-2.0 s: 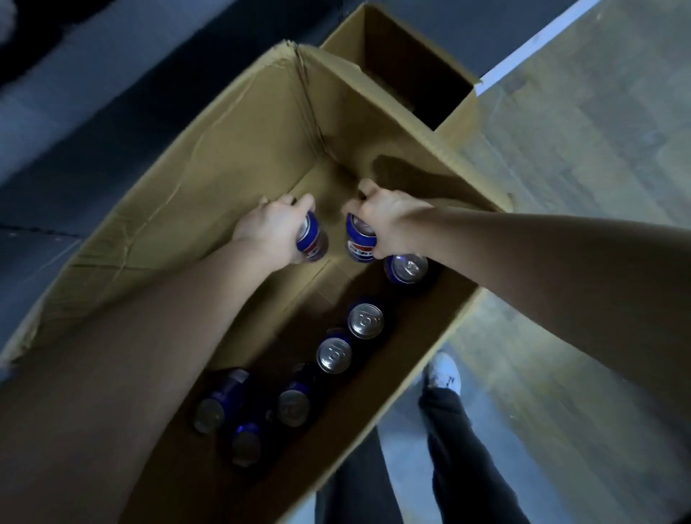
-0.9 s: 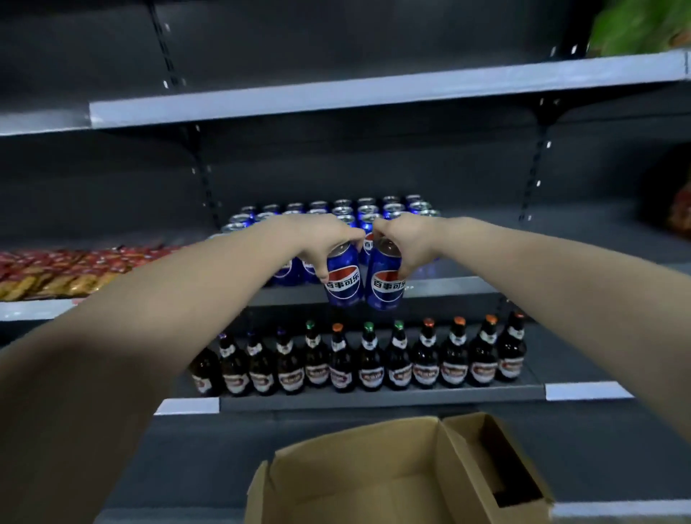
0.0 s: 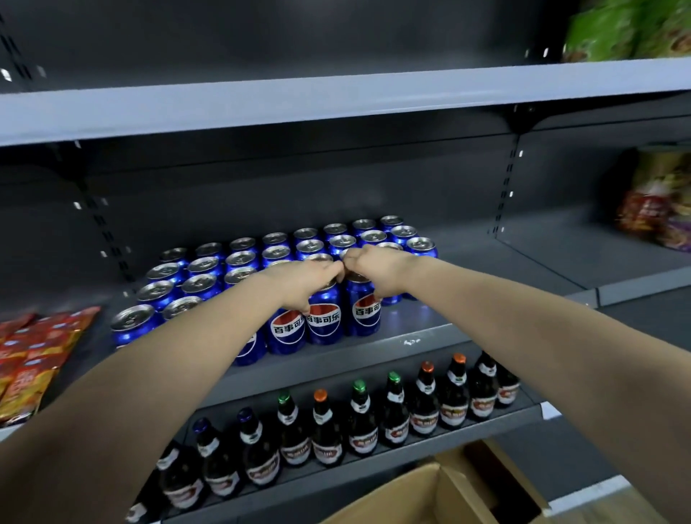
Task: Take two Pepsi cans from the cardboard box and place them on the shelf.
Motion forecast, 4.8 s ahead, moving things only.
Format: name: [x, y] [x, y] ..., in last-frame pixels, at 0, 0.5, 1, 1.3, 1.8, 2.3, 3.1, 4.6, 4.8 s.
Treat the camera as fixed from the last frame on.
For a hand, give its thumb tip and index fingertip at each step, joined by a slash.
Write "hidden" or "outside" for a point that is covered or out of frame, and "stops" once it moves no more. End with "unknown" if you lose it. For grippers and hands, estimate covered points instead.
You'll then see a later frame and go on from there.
blue Pepsi can: outside outside outside outside outside outside outside outside [361, 409]
blue Pepsi can: outside outside outside outside outside outside outside [399, 477] [414, 369]
left hand: [309, 310]/[337, 279] [336, 312]/[339, 277] [323, 318]/[311, 250] [335, 358]/[327, 321] outside outside outside outside/[344, 489] [357, 423]/[356, 361]
right hand: [375, 293]/[347, 271] [375, 293]/[347, 270] [386, 307]/[366, 258] [414, 364]/[391, 315] outside outside outside [415, 500]/[375, 442] [425, 381]/[388, 329]

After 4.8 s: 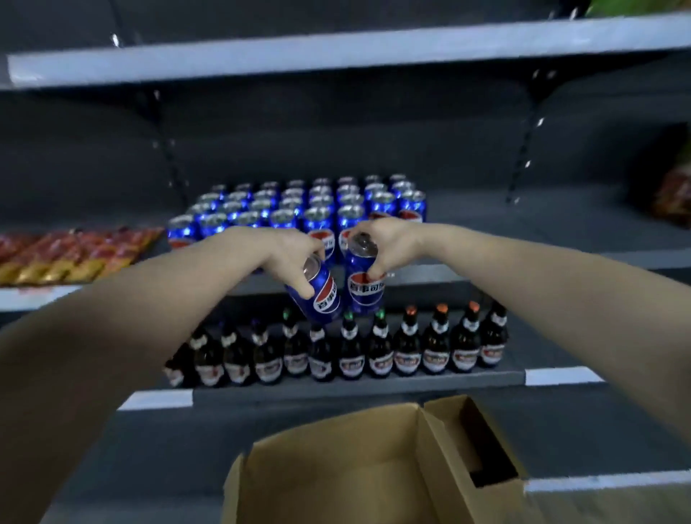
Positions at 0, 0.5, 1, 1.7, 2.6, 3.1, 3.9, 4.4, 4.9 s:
blue Pepsi can: [317, 291] [368, 202] [387, 223] [387, 227] hidden hidden hidden hidden [384, 212]
blue Pepsi can: [365, 273] [407, 206] [417, 226] [416, 229] hidden hidden hidden hidden [426, 228]
blue Pepsi can: outside outside outside outside outside outside outside [395, 468] [397, 283]
blue Pepsi can: outside outside outside outside outside outside outside [418, 438] [440, 262]
left hand: [309, 294]/[322, 260] [362, 206]/[385, 185] [374, 225]/[398, 207] [378, 228]/[397, 198] [392, 414]/[390, 406] outside/[388, 520] outside [401, 487]/[392, 449] [399, 280]/[409, 254]
right hand: [366, 277]/[350, 241] [409, 207]/[403, 175] [423, 228]/[407, 203] [412, 230]/[405, 194] [416, 403]/[421, 388] outside/[411, 499] outside/[417, 510] [420, 454]/[410, 420] [431, 261]/[433, 247]

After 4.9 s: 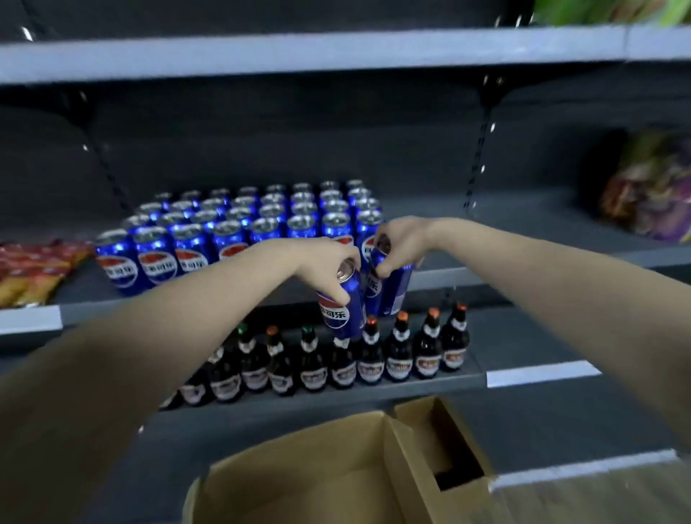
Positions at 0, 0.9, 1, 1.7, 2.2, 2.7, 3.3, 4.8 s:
blue Pepsi can: [343, 301] [419, 229] [418, 231] [415, 228] [398, 197] [389, 183] [388, 179] [379, 184]
blue Pepsi can: [388, 277] [450, 225] [449, 228] [444, 226] [410, 227] [392, 209] stops
left hand: [344, 298]/[356, 269] [434, 220]/[425, 211] [433, 222]/[422, 214] [413, 236]/[415, 194] [386, 199]/[393, 189] [380, 184]/[378, 183] [384, 184]/[385, 185] [328, 261]/[336, 248]
right hand: [377, 276]/[382, 261] [455, 223]/[434, 194] [454, 226]/[429, 197] [431, 246]/[449, 225] [402, 246]/[412, 226] [387, 229]/[401, 219] [385, 226]/[398, 217] [351, 299]/[355, 279]

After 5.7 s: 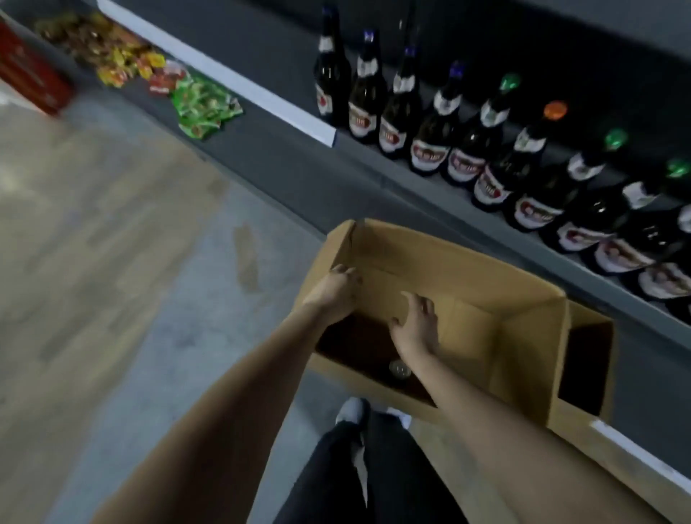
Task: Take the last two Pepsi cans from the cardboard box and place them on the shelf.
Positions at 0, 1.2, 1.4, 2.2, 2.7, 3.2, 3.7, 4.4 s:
blue Pepsi can: hidden hidden [377, 303] outside hidden outside outside outside
blue Pepsi can: [401, 368] [402, 349] [417, 331] outside hidden hidden hidden outside
right hand: [392, 317]/[399, 291] [395, 366]/[410, 337] [419, 340]/[432, 319] outside unknown

